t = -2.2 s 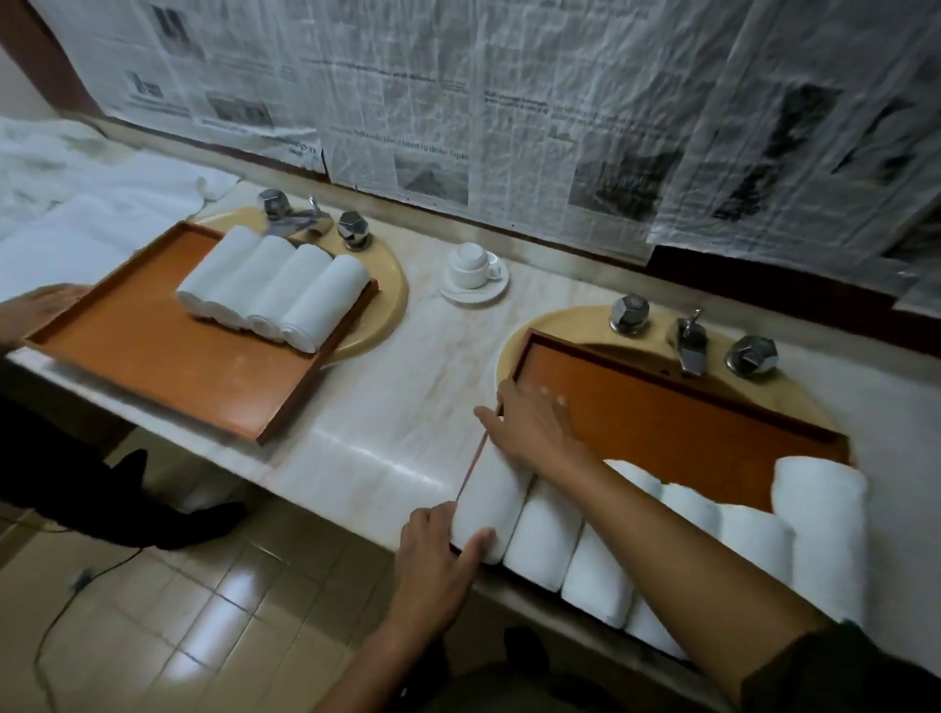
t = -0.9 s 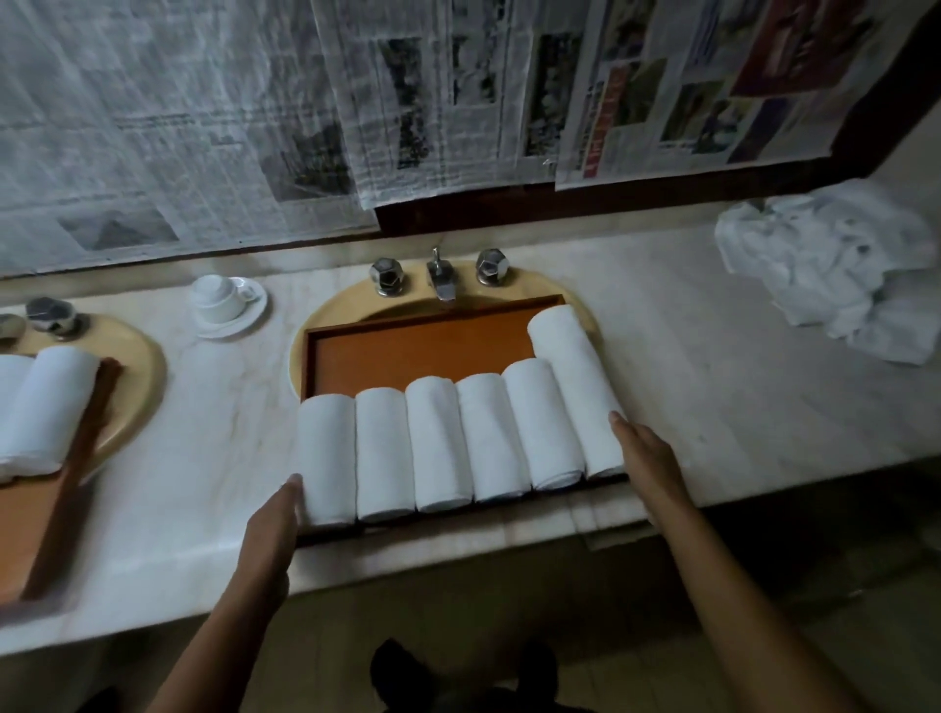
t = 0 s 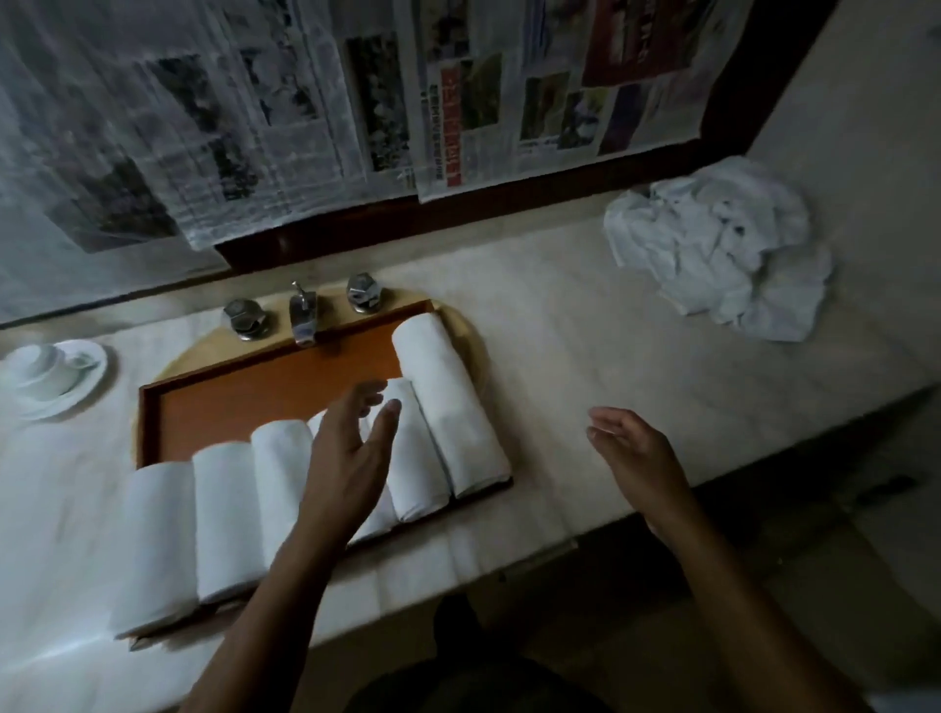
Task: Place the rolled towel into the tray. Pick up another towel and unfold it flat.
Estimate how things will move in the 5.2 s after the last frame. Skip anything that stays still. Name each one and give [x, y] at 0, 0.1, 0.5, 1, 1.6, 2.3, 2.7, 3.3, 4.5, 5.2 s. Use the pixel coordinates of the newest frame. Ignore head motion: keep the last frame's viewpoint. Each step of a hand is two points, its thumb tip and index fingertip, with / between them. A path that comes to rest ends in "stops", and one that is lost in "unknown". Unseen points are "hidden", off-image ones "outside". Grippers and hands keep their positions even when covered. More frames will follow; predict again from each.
white hand towel with small label: [731, 213] [731, 213] [731, 213] [743, 227] [788, 170] [758, 186] [587, 265] [593, 429] [664, 431] [704, 418]
crumpled white towel bundle: [720, 262] [720, 262] [720, 262] [720, 262] [720, 262] [720, 262] [727, 278] [729, 270] [749, 250] [749, 250]
left hand: [391, 400]/[387, 385] [438, 374]/[440, 362] [594, 305]/[594, 305] [711, 260]/[713, 256] [711, 257]/[720, 247] outside [819, 102]/[808, 110] [675, 336]/[660, 333] [767, 326]/[727, 348] [679, 448]/[662, 439]
right hand: [589, 430]/[586, 415] [621, 413]/[621, 398] [734, 357]/[738, 342] [761, 244]/[803, 232] [898, 114]/[881, 107] [820, 276]/[866, 181] [759, 358]/[756, 356] [673, 369]/[665, 330] [766, 295]/[768, 309] outside/[925, 269]

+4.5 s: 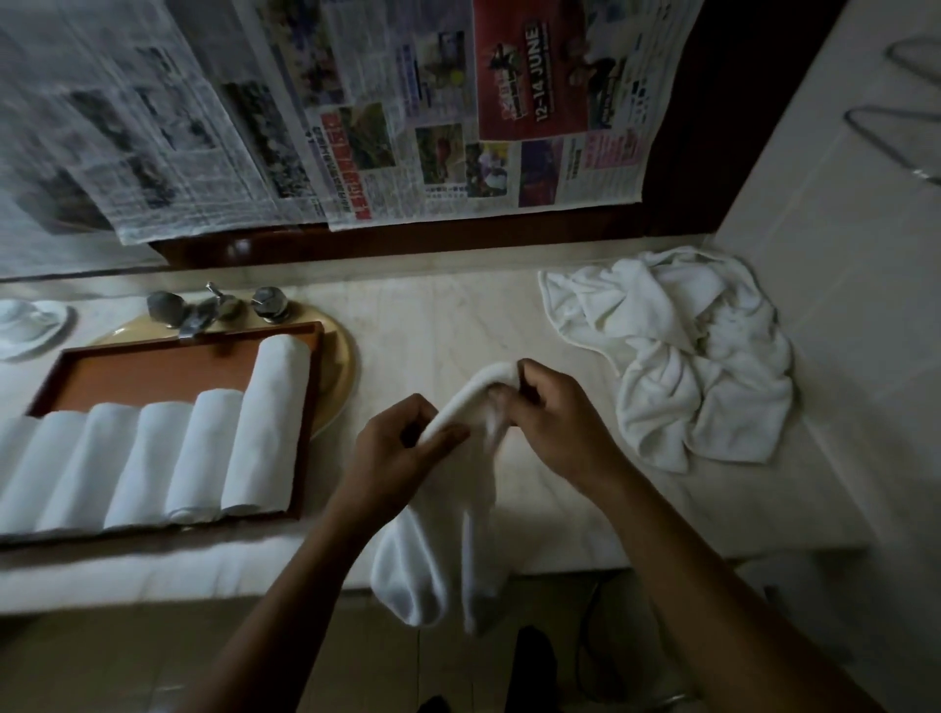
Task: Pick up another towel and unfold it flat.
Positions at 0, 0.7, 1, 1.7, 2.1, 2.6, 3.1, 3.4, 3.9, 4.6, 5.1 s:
white hand towel with small label: [445, 507] [468, 550] [451, 565] [455, 592] [474, 459] [471, 402] [466, 399] [475, 399] [472, 401] [472, 429] [466, 437]
left hand: [466, 423]/[445, 437] [287, 529]/[281, 515] [288, 499]/[302, 475] [333, 543]/[322, 538] [351, 324]/[343, 323] [384, 259]/[378, 261] [447, 315]/[435, 295] [405, 300]/[395, 283] [430, 348]/[426, 322] [390, 437]/[374, 408] [406, 509]/[400, 466]
right hand: [490, 389]/[502, 405] [683, 394]/[665, 401] [651, 439]/[635, 430] [583, 517]/[593, 519] [577, 306]/[582, 310] [539, 259]/[534, 255] [472, 328]/[472, 309] [520, 290]/[532, 277] [517, 341]/[521, 318] [546, 398]/[557, 371] [516, 489]/[523, 450]

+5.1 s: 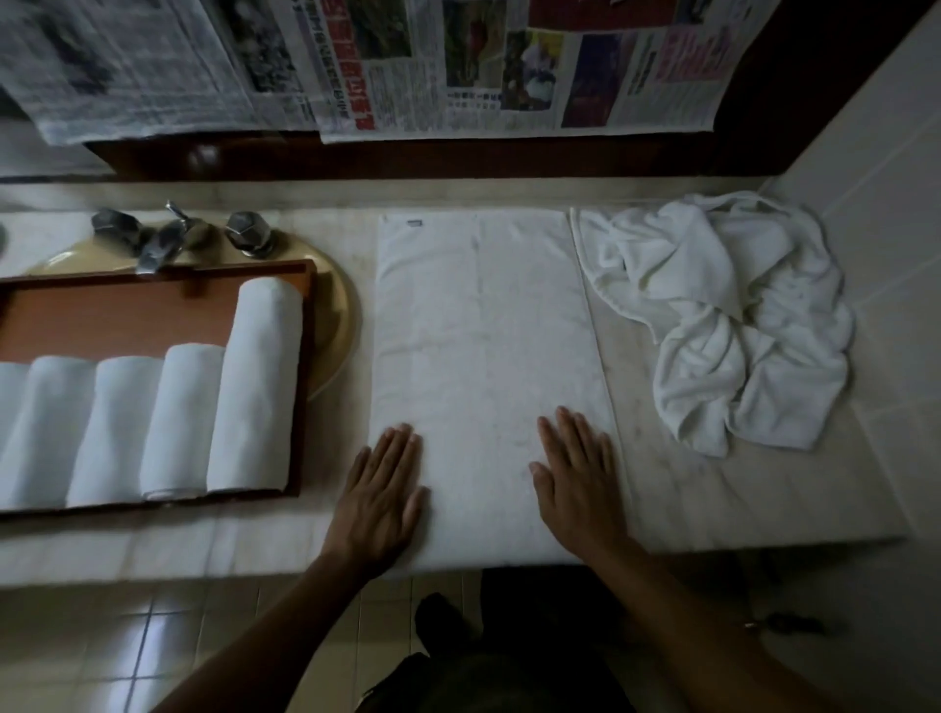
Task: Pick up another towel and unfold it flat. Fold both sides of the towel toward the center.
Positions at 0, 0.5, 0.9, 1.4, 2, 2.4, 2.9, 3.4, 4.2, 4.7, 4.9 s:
white hand towel with small label: [482, 404] [484, 411] [486, 404] [486, 404] [486, 407] [507, 388] [480, 397] [454, 391] stops
left hand: [420, 488]/[411, 439] [417, 511]/[404, 459] [442, 488]/[424, 449] [600, 396]/[574, 358] [614, 383]/[585, 379] [591, 371]/[593, 377] [466, 353]/[479, 364] [412, 362]/[415, 372] [393, 369]/[385, 380] [394, 366]/[389, 376] [417, 375]/[416, 382]
right hand: [540, 467]/[548, 424] [534, 489]/[546, 448] [551, 454]/[556, 425] [569, 256]/[567, 234] [570, 222]/[573, 222] [588, 195]/[579, 190] [481, 192]/[478, 190] [425, 232]/[435, 238] [428, 231]/[434, 229] [425, 278]/[418, 258] [429, 282]/[423, 255]

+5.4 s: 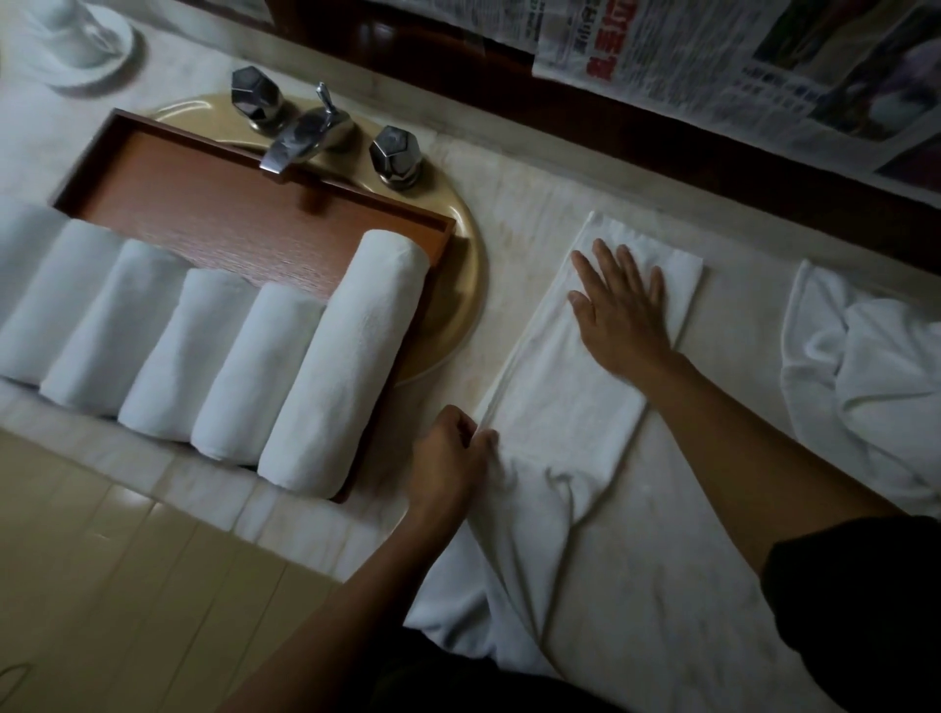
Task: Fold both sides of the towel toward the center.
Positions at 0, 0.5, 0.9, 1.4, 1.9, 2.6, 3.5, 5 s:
white hand towel with small label: [541, 434] [550, 438] [527, 443] [533, 441] [521, 475] [512, 474] [537, 526] [559, 474]
left hand: [491, 428]/[477, 438] [510, 471]/[509, 474] [438, 490]/[427, 508] [445, 496]/[429, 505] [352, 659]/[362, 660] outside [437, 585]/[425, 584] [509, 571]/[518, 520]
right hand: [577, 294]/[582, 256] [535, 383]/[531, 340] [533, 385]/[532, 340] [494, 457]/[484, 411] [497, 460]/[485, 413] [498, 462]/[489, 415] [583, 588]/[582, 587] [529, 473]/[518, 425]

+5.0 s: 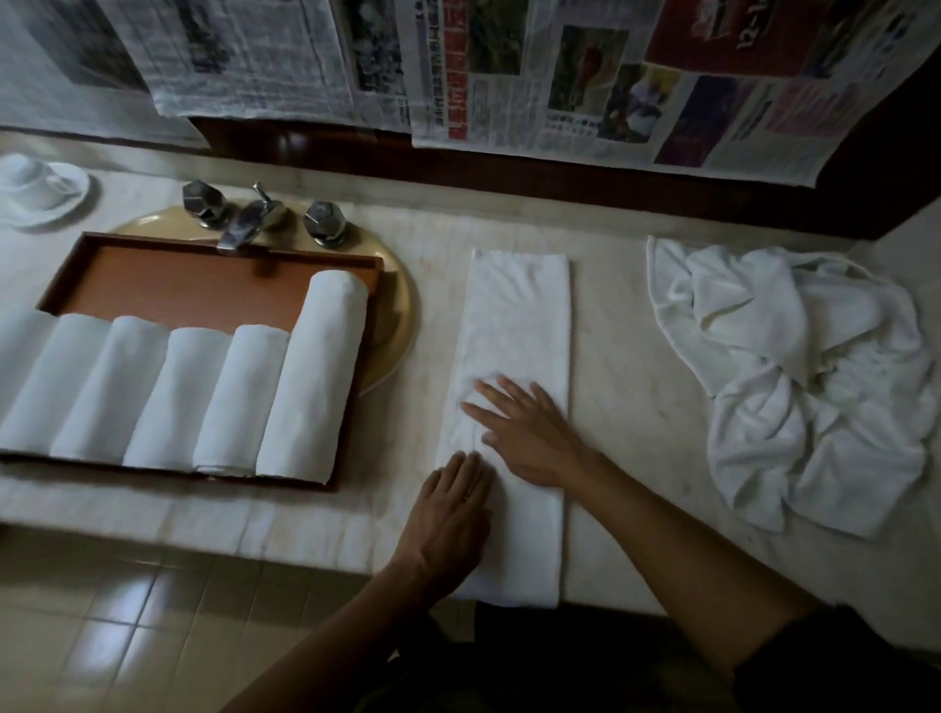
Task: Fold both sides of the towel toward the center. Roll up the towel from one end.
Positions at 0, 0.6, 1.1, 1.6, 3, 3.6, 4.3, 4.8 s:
white hand towel with small label: [509, 426] [512, 410] [518, 391] [512, 374] [512, 348] [512, 362] [505, 393] [508, 398]
left hand: [487, 511]/[486, 474] [489, 488]/[483, 460] [523, 455]/[510, 404] [512, 460]/[503, 412] [533, 487]/[522, 435] [458, 468]/[453, 448] [447, 516]/[440, 514] [451, 526]/[438, 549]
right hand: [487, 436]/[468, 400] [478, 357]/[477, 321] [487, 312]/[483, 286] [491, 283]/[479, 262] [482, 356]/[468, 325] [533, 430]/[536, 397] [540, 558]/[541, 533] [556, 569]/[558, 571]

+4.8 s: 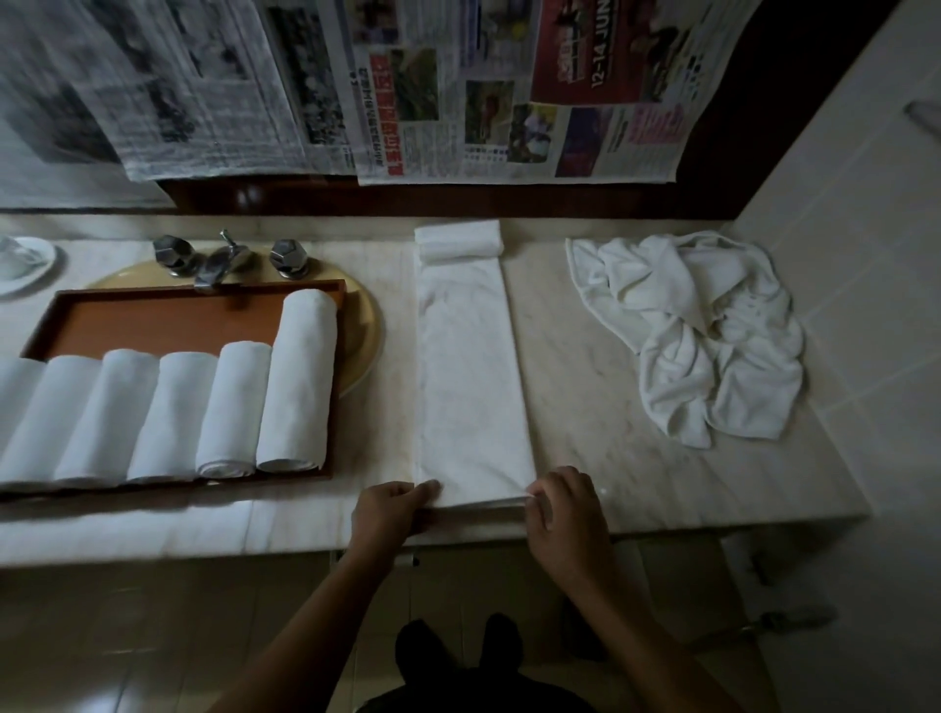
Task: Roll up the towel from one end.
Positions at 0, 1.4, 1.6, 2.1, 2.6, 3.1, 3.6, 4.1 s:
white hand towel with small label: [470, 368] [470, 378] [472, 378] [473, 378] [473, 378] [468, 363] [470, 370] [476, 387]
left hand: [439, 484]/[431, 508] [433, 499]/[419, 511] [434, 499]/[418, 514] [452, 452]/[443, 410] [443, 385]/[431, 351] [438, 399]/[429, 362] [454, 491]/[445, 447] [429, 553]/[444, 537]
right hand: [533, 502]/[535, 503] [439, 430]/[436, 393] [459, 377]/[468, 351] [517, 454]/[529, 422] [492, 375]/[499, 346] [497, 376]/[509, 345] [514, 452]/[523, 414] [535, 537]/[516, 525]

